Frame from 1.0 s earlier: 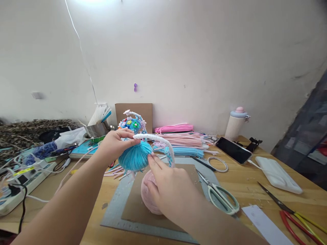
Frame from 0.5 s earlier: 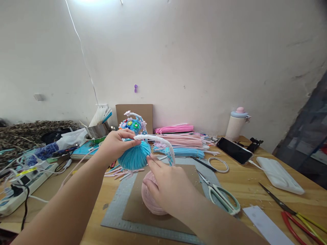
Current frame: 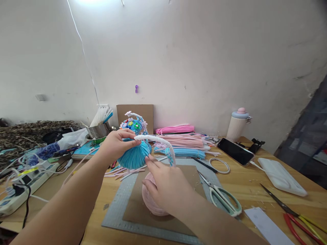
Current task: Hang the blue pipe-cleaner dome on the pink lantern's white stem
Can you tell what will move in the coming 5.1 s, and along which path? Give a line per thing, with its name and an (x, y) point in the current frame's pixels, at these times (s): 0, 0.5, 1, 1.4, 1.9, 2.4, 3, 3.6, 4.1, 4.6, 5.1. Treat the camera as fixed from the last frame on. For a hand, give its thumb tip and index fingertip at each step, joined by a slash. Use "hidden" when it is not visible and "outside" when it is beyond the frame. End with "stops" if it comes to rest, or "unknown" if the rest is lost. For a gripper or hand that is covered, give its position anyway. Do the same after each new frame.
blue pipe-cleaner dome: (134, 155) (134, 155) (134, 156) (134, 156) (134, 155) (134, 155) (134, 155) (134, 155) (135, 157) (139, 161) (141, 159)
left hand: (142, 141)/(139, 142) (142, 141)/(139, 142) (142, 142)/(139, 142) (142, 141)/(138, 142) (141, 141)/(139, 141) (141, 141)/(139, 142) (141, 141)/(140, 142) (142, 141)/(140, 142) (141, 142)/(140, 141) (140, 148)/(139, 140) (117, 168)/(108, 159)
right hand: (146, 179)/(145, 158) (147, 177)/(145, 158) (147, 177)/(146, 159) (147, 177)/(145, 160) (146, 177)/(145, 159) (146, 178)/(145, 160) (146, 178)/(144, 159) (146, 178)/(145, 159) (148, 179)/(146, 159) (150, 186)/(150, 163) unknown

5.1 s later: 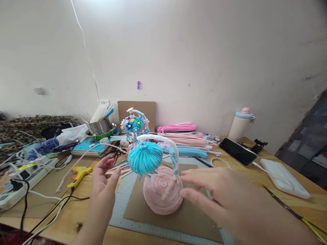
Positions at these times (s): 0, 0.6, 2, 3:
left hand: (120, 166)/(110, 156) (123, 156)/(127, 155) (141, 170)/(145, 173) (141, 169)/(146, 175)

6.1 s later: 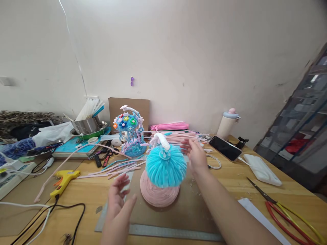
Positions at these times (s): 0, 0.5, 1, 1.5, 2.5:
blue pipe-cleaner dome: (166, 167) (164, 174) (164, 170) (164, 172) (161, 180)
pink lantern base with white stem: (159, 193) (162, 199) (162, 196) (163, 199) (160, 149)
left hand: (134, 188)/(125, 178) (160, 204)/(151, 152) (140, 165)/(140, 152) (158, 181)/(148, 154) (155, 166)/(156, 156)
right hand: (189, 137)/(184, 138) (183, 191)/(175, 148) (190, 159)/(183, 154) (185, 157)/(181, 153) (171, 166)/(167, 151)

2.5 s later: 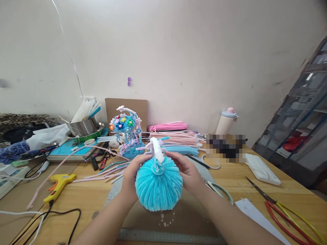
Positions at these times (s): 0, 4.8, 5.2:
left hand: (152, 169)/(152, 159) (140, 166)/(142, 171) (153, 178)/(152, 154)

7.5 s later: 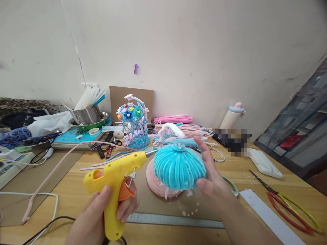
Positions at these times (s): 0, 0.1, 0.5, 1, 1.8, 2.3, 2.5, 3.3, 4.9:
yellow hot glue gun: (115, 180) (118, 179) (128, 173) (132, 174) (131, 174) (126, 171) (126, 170) (130, 164) hidden
right hand: (198, 178)/(195, 139) (201, 176)/(195, 139) (194, 180)/(195, 140) (182, 186)/(195, 140) (184, 188)/(195, 141) (193, 185)/(195, 142) (195, 183)/(194, 141) (200, 184)/(193, 142) (200, 182)/(193, 141)

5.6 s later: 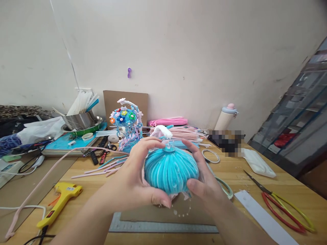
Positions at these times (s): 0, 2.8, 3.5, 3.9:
blue pipe-cleaner dome: (171, 170) (168, 159) stops
left hand: (173, 210)/(165, 147) (160, 170)/(161, 149) (165, 178)/(164, 145) (162, 174)/(164, 147)
right hand: (189, 179)/(184, 143) (176, 151)/(173, 144) (174, 146)/(168, 143) (175, 149)/(167, 144)

